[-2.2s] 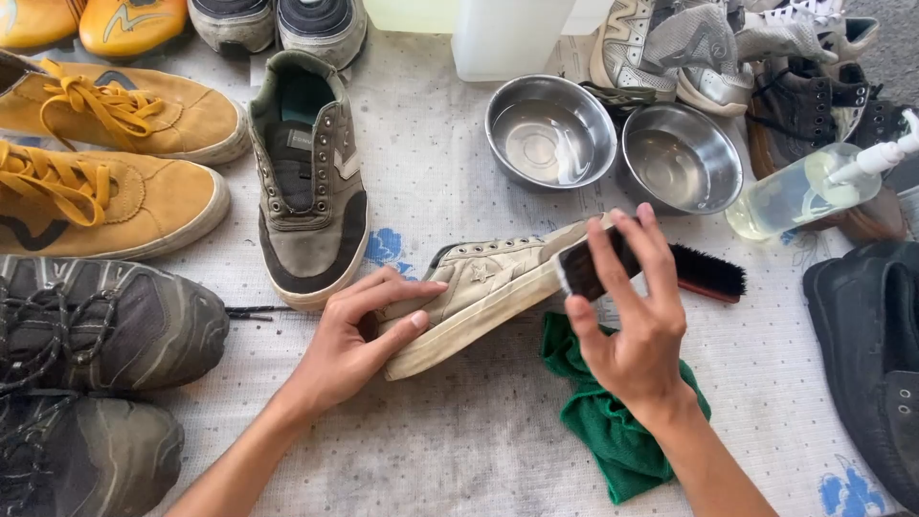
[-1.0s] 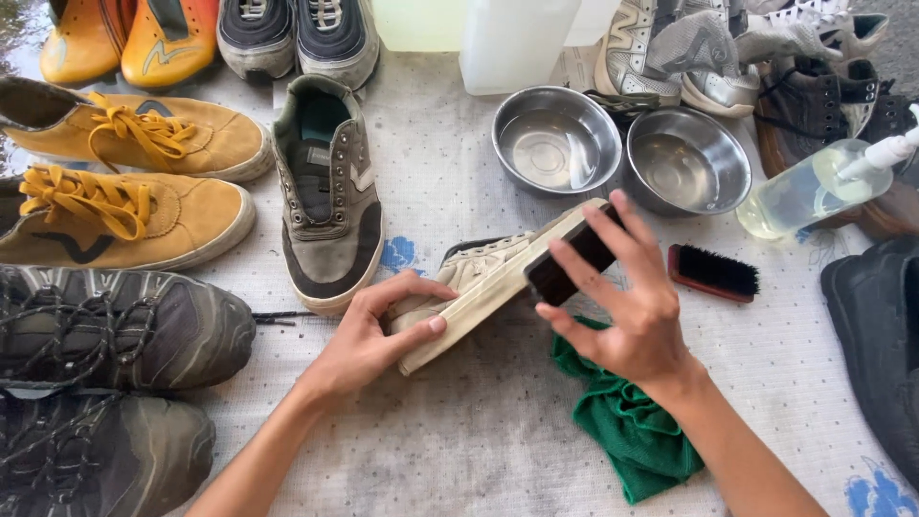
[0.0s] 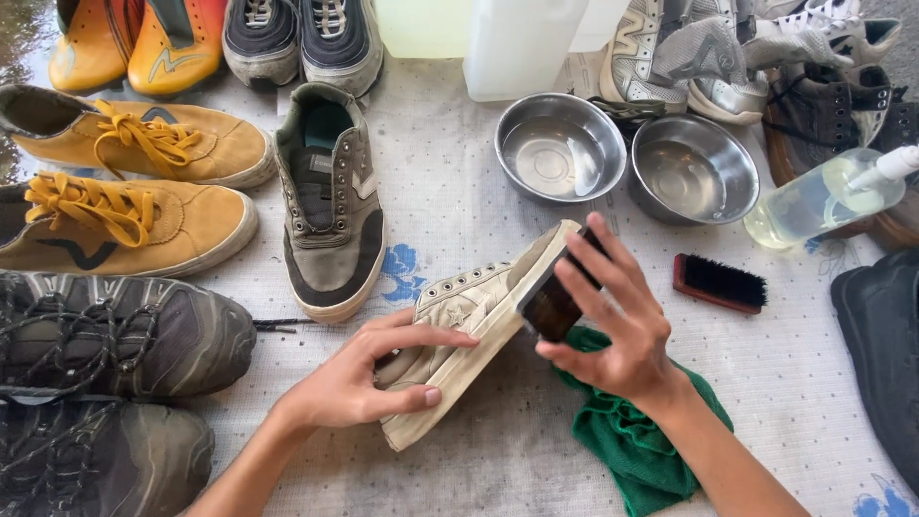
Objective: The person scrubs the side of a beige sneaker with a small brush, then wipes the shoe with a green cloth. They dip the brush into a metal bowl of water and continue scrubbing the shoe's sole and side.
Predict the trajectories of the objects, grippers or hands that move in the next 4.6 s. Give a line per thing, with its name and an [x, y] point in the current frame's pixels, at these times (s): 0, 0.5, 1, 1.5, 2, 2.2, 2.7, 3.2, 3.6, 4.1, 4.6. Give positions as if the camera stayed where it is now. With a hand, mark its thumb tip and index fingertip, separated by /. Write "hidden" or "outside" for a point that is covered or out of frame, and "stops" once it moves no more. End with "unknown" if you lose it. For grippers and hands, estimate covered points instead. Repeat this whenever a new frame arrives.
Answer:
right hand: [539, 351]/[562, 268] [558, 296]/[573, 241] [530, 340]/[545, 280] [524, 361]/[527, 303] [534, 355]/[542, 294] [547, 325]/[564, 264] [544, 331]/[563, 272] [547, 328]/[546, 264] [552, 310]/[561, 251] [562, 299]/[572, 238] [561, 296]/[573, 238]

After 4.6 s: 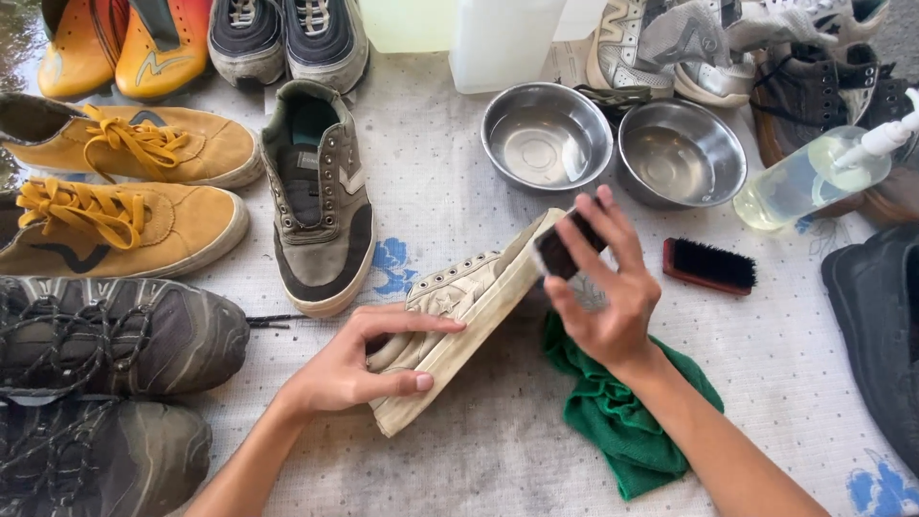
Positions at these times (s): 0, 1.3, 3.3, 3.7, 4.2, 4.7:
right hand: [547, 281]/[557, 223] [527, 302]/[527, 246] [551, 304]/[548, 246] [547, 287]/[545, 236] [563, 269]/[556, 227] [566, 266]/[557, 226]

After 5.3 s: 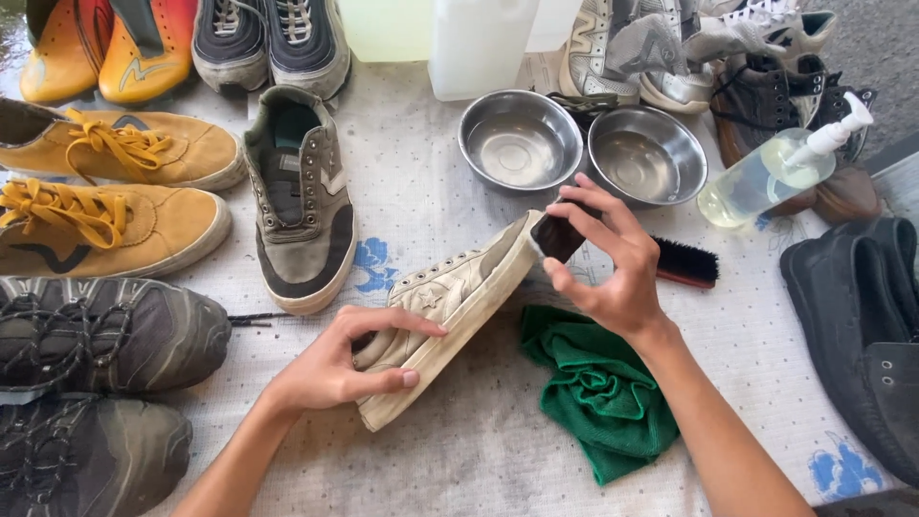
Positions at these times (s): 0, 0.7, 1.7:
right hand: [541, 269]/[546, 221] [538, 294]/[541, 242] [561, 254]/[545, 219]

